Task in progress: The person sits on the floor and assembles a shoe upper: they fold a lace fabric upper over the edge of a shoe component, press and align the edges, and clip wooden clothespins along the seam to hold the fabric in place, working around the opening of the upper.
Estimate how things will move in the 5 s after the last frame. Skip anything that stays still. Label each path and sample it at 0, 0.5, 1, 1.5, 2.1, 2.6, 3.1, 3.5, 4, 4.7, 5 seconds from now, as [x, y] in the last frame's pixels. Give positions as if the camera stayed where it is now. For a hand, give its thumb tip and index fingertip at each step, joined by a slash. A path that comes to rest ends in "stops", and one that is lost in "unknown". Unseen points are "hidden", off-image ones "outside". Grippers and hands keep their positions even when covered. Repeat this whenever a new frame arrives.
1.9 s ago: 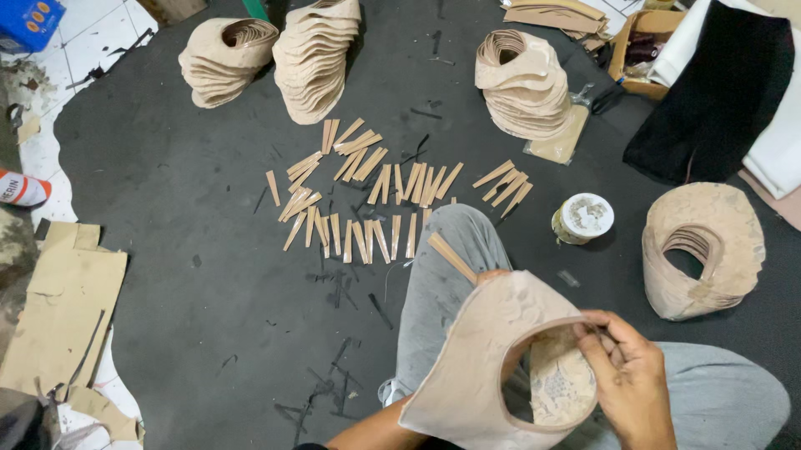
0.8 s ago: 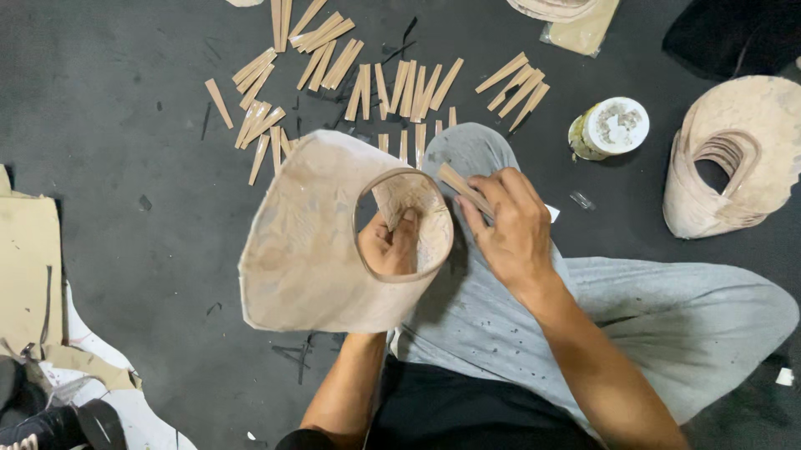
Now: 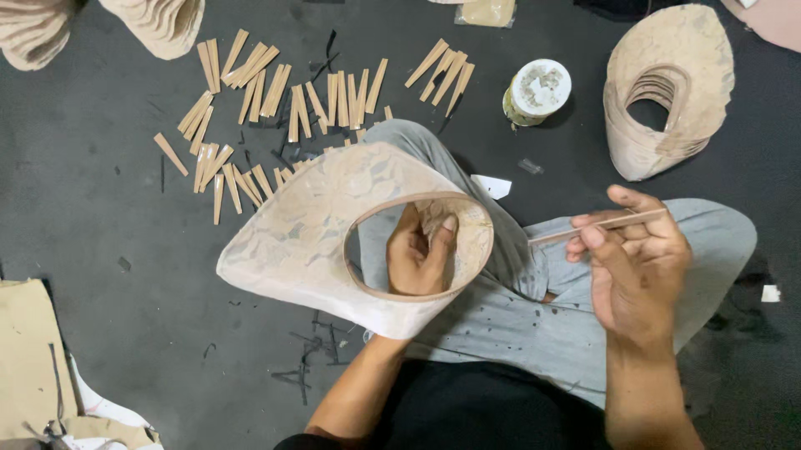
beige lace shoe upper: [350, 231] [562, 220] [516, 211] [527, 217] [511, 218] [506, 220] [508, 221] [517, 221] [513, 217] stops
tan tapered strip: [598, 226] [738, 249] [654, 255] [733, 252] [658, 217] [655, 207] [649, 201] [678, 200] [658, 205] [648, 207] [645, 207]
left hand: [453, 220]/[452, 203] [511, 207]/[546, 163] [496, 237]/[478, 194] [518, 234]/[523, 211] [529, 248]/[517, 216] [529, 253]/[520, 225] [529, 252]/[523, 224] [533, 253]/[530, 227] stops
right hand: [595, 229]/[610, 195] [730, 252]/[741, 250] [630, 254]/[644, 236] [668, 254]/[689, 228] [614, 228]/[640, 186] [610, 220]/[652, 166] [604, 215]/[648, 159] [627, 213]/[676, 155] [609, 221]/[659, 159] [597, 225]/[645, 161] [594, 224]/[642, 162]

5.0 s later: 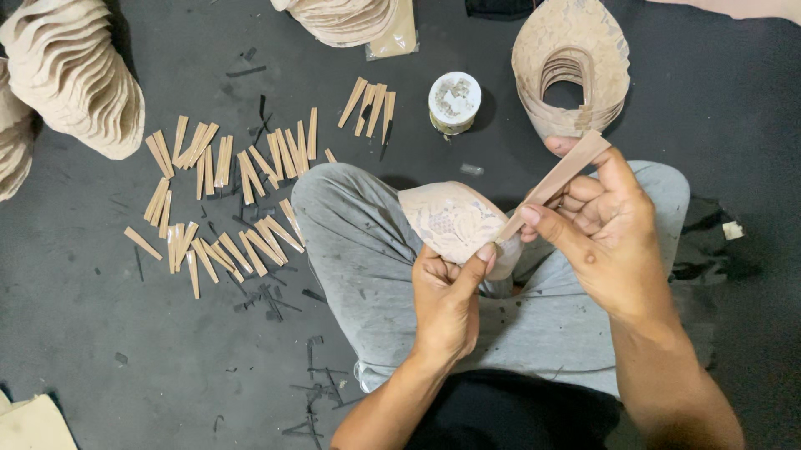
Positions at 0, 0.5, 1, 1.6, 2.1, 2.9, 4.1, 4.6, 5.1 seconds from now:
beige lace shoe upper: [453, 224] [452, 225] [448, 227] [442, 209] [441, 215] [439, 213] [424, 216] [440, 201] [636, 121]
tan tapered strip: [553, 186] [549, 188] [547, 188] [539, 277] [559, 237] [495, 194] [504, 246] [510, 224] [515, 205]
left hand: [486, 251]/[475, 227] [485, 252]/[474, 229] [492, 248]/[472, 226] [484, 249]/[460, 222] [488, 258]/[466, 234] [480, 252]/[465, 225] [485, 262]/[474, 244] [468, 244]/[453, 206] [448, 225]/[480, 202]
right hand: [525, 212]/[550, 144] [523, 213]/[548, 145] [519, 217]/[543, 147] [513, 265]/[529, 235] [547, 242]/[561, 231] [497, 212]/[491, 192] [506, 258]/[522, 175] [592, 176]/[627, 148] [667, 194]/[702, 134]

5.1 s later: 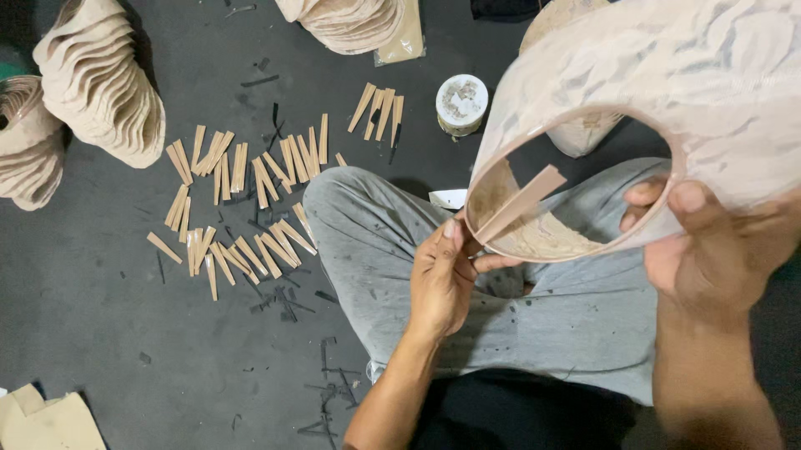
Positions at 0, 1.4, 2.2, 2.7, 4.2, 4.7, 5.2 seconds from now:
beige lace shoe upper: [638, 119] [551, 354] [440, 307] [443, 312] [426, 312] stops
tan tapered strip: [521, 204] [511, 240] [369, 240] [372, 231] [366, 228] stops
left hand: [454, 225]/[487, 201] [471, 259]/[444, 252] [375, 243]/[359, 228] [379, 246]/[365, 234] [369, 248]/[357, 243] [365, 253]/[355, 246] [365, 257]/[354, 249]
right hand: [671, 190]/[706, 130] [504, 258]/[511, 229] [371, 250]/[379, 235] [373, 236]/[383, 223] [360, 233]/[370, 221] stops

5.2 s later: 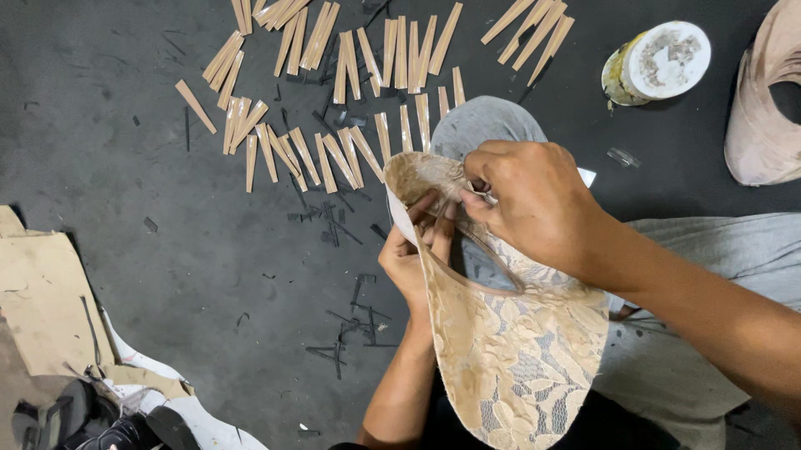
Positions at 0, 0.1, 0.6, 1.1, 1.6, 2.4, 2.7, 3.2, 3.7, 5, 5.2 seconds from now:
beige lace shoe upper: [503, 306] [504, 307] [496, 312] [511, 316] [523, 307] [525, 312] [525, 314] [545, 279] [515, 310] [551, 360] [545, 363]
tan tapered strip: [473, 191] [474, 192] [473, 207] [478, 217] [472, 192] [482, 204] [478, 200] [475, 204] [473, 209] [509, 261] [505, 261]
left hand: [446, 213]/[433, 197] [450, 210]/[435, 195] [456, 208]/[440, 196] [463, 212]/[447, 198] [465, 210]/[447, 197] [462, 221]/[444, 207] [463, 221]/[442, 209] [461, 215]/[451, 203] [454, 214]/[449, 212] [497, 250]/[498, 232] [483, 257]/[493, 233]
right hand: [465, 196]/[477, 183] [465, 197]/[477, 184] [483, 228]/[492, 212] [486, 239]/[492, 231] [491, 201]/[498, 193] [485, 217]/[502, 205] [478, 205]/[501, 201] [470, 228]/[489, 194] [482, 213]/[495, 190] [556, 274]/[544, 256] [555, 262]/[551, 242]

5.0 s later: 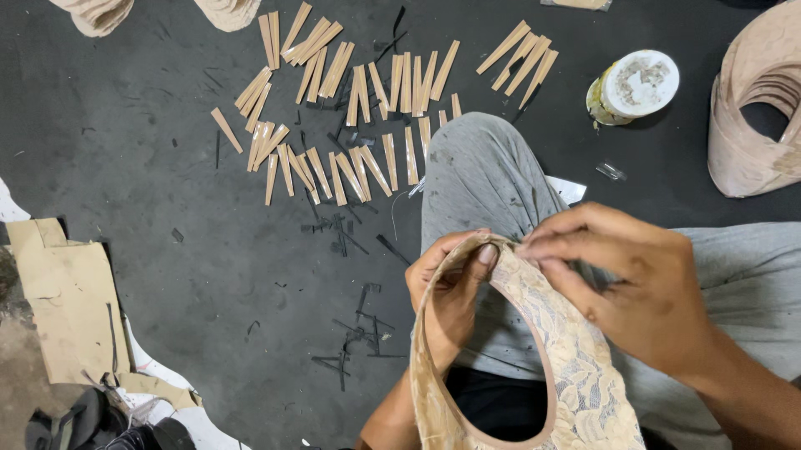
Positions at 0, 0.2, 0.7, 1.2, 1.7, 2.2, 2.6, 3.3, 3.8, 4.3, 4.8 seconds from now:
beige lace shoe upper: [538, 350] [533, 353] [548, 297] [529, 298] [520, 323] [516, 314] [494, 313] [536, 317] [518, 319] [516, 328] [545, 347]
tan tapered strip: [498, 256] [494, 256] [485, 248] [476, 240] [468, 233] [473, 215] [469, 211] hidden hidden [457, 234] [496, 232]
left hand: [489, 249]/[490, 233] [475, 255]/[485, 233] [456, 252]/[447, 247] [460, 235]/[450, 223] [456, 238]/[435, 210] [453, 242]/[437, 221] [451, 239]/[434, 223] [453, 237]/[404, 228] [452, 238]/[421, 219] [444, 243]/[423, 231] [474, 259]/[457, 237]
right hand: [540, 265]/[527, 246] [538, 253]/[533, 234] [506, 211]/[500, 196] [480, 236]/[487, 220] [472, 226]/[490, 188] [468, 225]/[477, 210] [461, 221]/[470, 205] [463, 225]/[475, 207] [471, 249]/[476, 233] [471, 244]/[481, 205] [481, 238]/[485, 156]

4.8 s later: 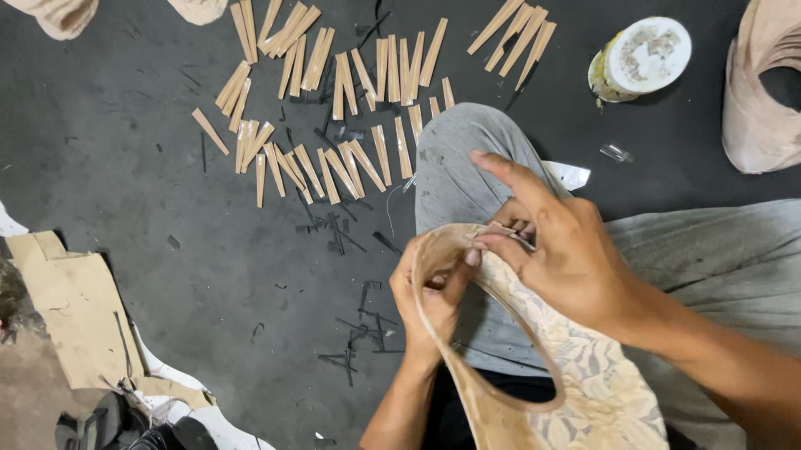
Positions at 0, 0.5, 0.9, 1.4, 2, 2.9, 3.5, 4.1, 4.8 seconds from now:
beige lace shoe upper: [551, 350] [548, 361] [601, 281] [687, 336] [671, 350] [662, 227] [660, 223] [659, 230] [640, 197]
tan tapered strip: [494, 234] [515, 230] hidden hidden hidden hidden hidden hidden [617, 213]
left hand: [474, 257]/[456, 234] [482, 255]/[466, 230] [507, 226]/[495, 194] [546, 223]/[548, 203] [550, 231]/[570, 216] [600, 245]/[616, 251] [619, 271]/[624, 260] [599, 245]/[602, 255] [603, 200]/[595, 170]
right hand: [479, 241]/[478, 153] [499, 243]/[489, 145] [570, 225]/[567, 135] [581, 218]/[597, 130] [606, 248]/[662, 136] [700, 278]/[793, 157] [676, 293]/[762, 165] [676, 287]/[760, 166] [726, 245]/outside

